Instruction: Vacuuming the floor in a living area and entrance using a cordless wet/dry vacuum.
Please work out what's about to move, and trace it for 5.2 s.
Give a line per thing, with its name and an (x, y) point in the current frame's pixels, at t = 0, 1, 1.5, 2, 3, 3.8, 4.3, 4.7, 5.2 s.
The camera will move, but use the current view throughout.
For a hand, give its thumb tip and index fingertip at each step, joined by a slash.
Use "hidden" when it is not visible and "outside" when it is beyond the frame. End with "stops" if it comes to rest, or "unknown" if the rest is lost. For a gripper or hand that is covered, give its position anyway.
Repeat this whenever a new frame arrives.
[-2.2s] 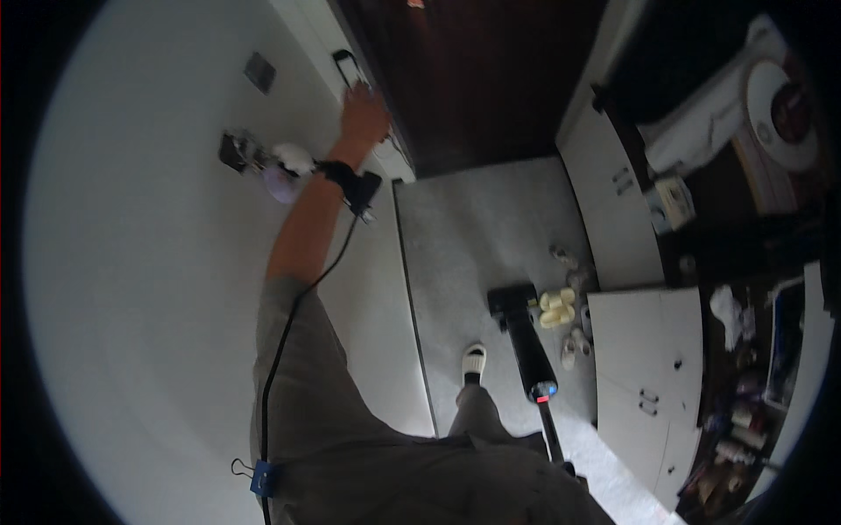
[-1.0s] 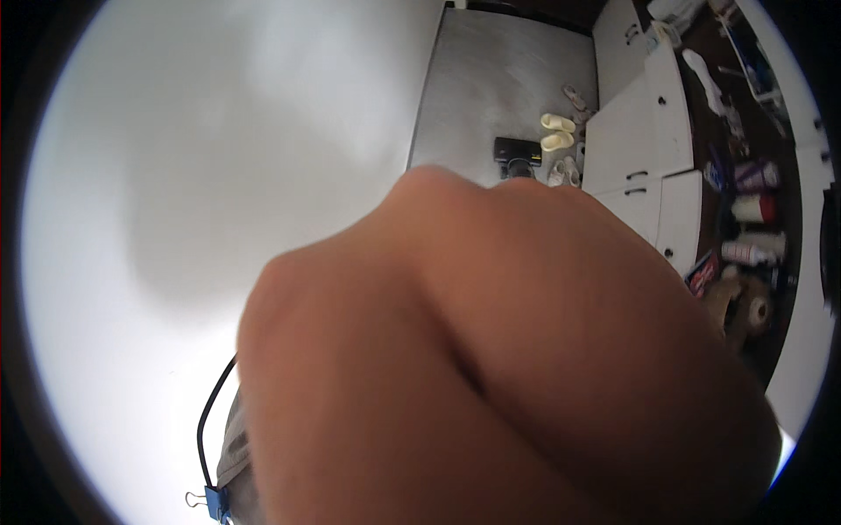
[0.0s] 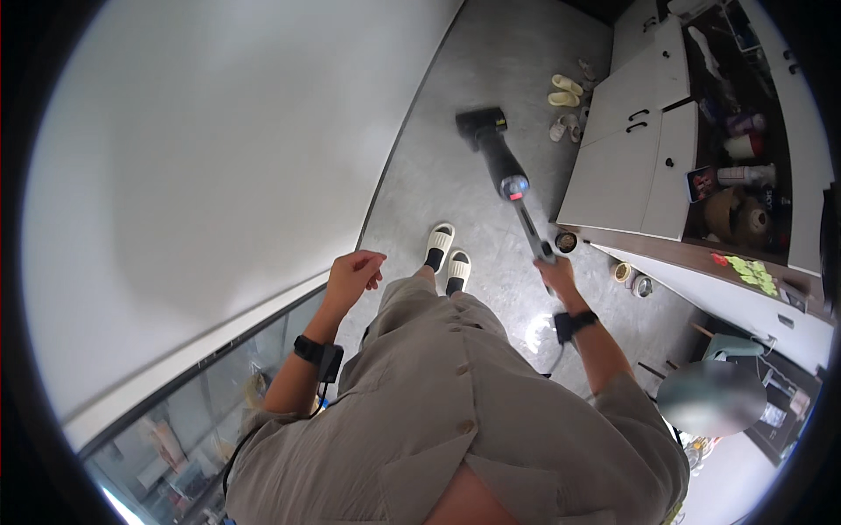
black and gray cordless wet/dry vacuum: (507, 173) (456, 302) (441, 295) (382, 267) (395, 145) (342, 349) (353, 333) (439, 259) (487, 264)
left hand: (376, 257)/(382, 259) (323, 334)/(330, 331) (340, 348)/(345, 345) (324, 342)/(330, 339) (373, 186)/(365, 199) (302, 394)/(299, 398) (291, 378)/(286, 375) (373, 305)/(365, 302) (431, 306)/(422, 310)
right hand: (535, 261)/(543, 271) (514, 382)/(519, 390) (510, 380)/(521, 379) (432, 327)/(435, 337) (501, 441)/(499, 439) (490, 426)/(488, 423) (487, 443)/(486, 440) (478, 443)/(477, 438) (468, 468)/(467, 463)

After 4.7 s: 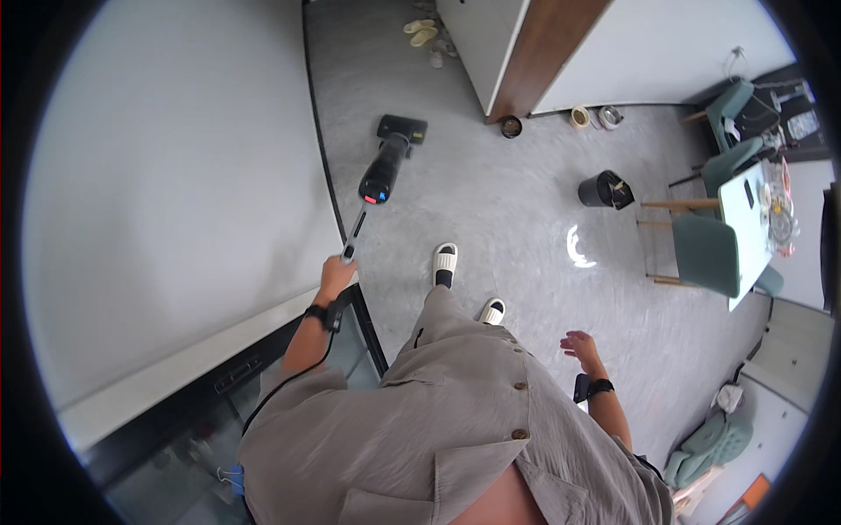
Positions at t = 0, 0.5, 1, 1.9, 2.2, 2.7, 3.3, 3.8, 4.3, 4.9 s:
black and gray cordless wet/dry vacuum: (378, 181) (420, 155) (431, 310) (478, 180) (503, 209) (572, 345) (563, 376) (556, 284) (585, 364) (551, 346)
left hand: (355, 262)/(349, 267) (407, 229)/(403, 238) (399, 397)/(395, 403) (463, 246)/(459, 253) (493, 278)/(490, 284) (581, 382)/(577, 386) (531, 419)/(534, 412) (472, 464)/(475, 457) (533, 434)/(533, 429) (508, 464)/(510, 457)
right hand: (571, 338)/(567, 335) (586, 375)/(582, 372) (596, 380)/(592, 378) (610, 410)/(606, 406) (592, 440)/(589, 437) (614, 412)/(611, 401) (582, 407)/(585, 420) (563, 336)/(566, 335) (617, 426)/(619, 428) (604, 392)/(610, 383)

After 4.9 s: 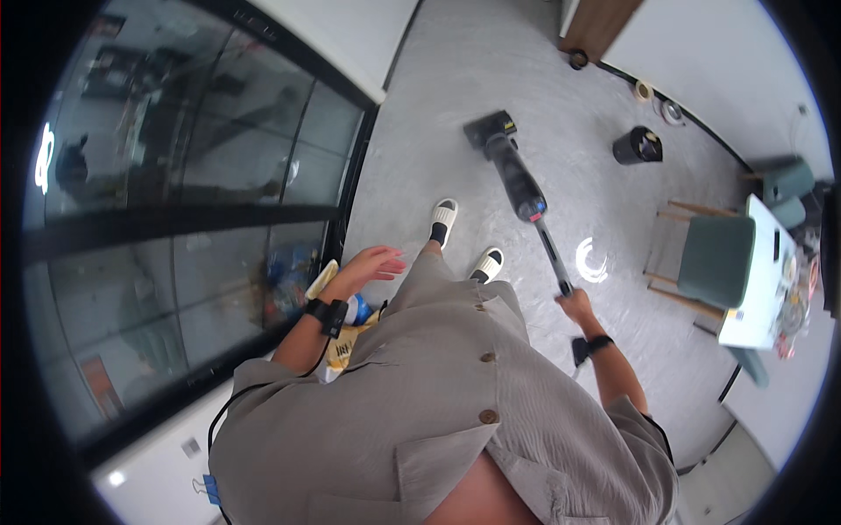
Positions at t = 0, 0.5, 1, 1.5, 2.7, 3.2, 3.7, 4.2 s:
black and gray cordless wet/dry vacuum: (523, 192) (475, 142) (516, 236) (412, 162) (371, 110) (416, 203) (469, 162) (499, 205)
left hand: (394, 253)/(402, 257) (350, 307)/(361, 307) (354, 272)/(365, 276) (326, 276)/(338, 279) (296, 270)/(307, 272) (322, 227)/(333, 231) (357, 223)/(364, 226) (386, 196)/(391, 202)
right hand: (556, 298)/(566, 297) (520, 218)/(522, 227) (590, 342)/(602, 344) (477, 237)/(487, 243) (394, 163)/(394, 169) (445, 288)/(442, 297) (473, 239)/(470, 247) (455, 307)/(466, 312)

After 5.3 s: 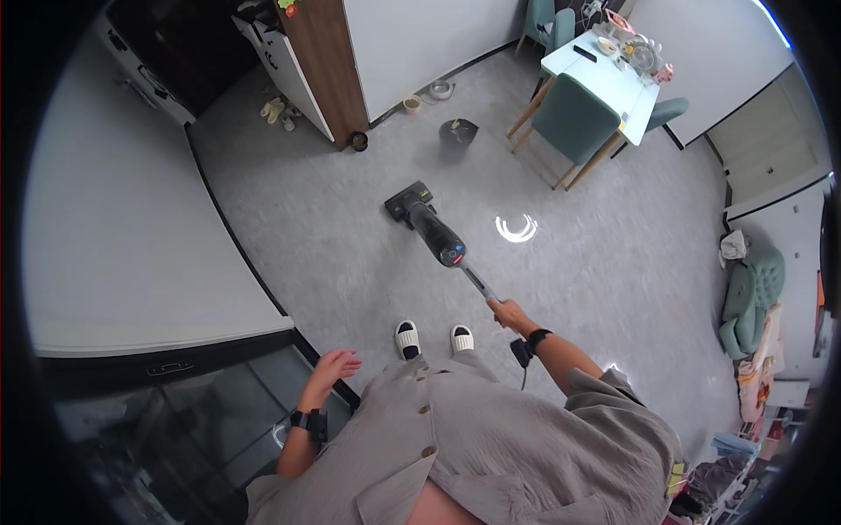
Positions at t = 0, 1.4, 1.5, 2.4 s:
black and gray cordless wet/dry vacuum: (442, 240) (482, 243) (493, 240) (447, 272)
left hand: (347, 353)/(354, 353) (491, 244)/(491, 240) (496, 227)/(495, 226) (364, 331)/(353, 331)
right hand: (488, 300)/(497, 321) (482, 201)/(473, 210) (484, 195)/(477, 200) (550, 390)/(548, 395)

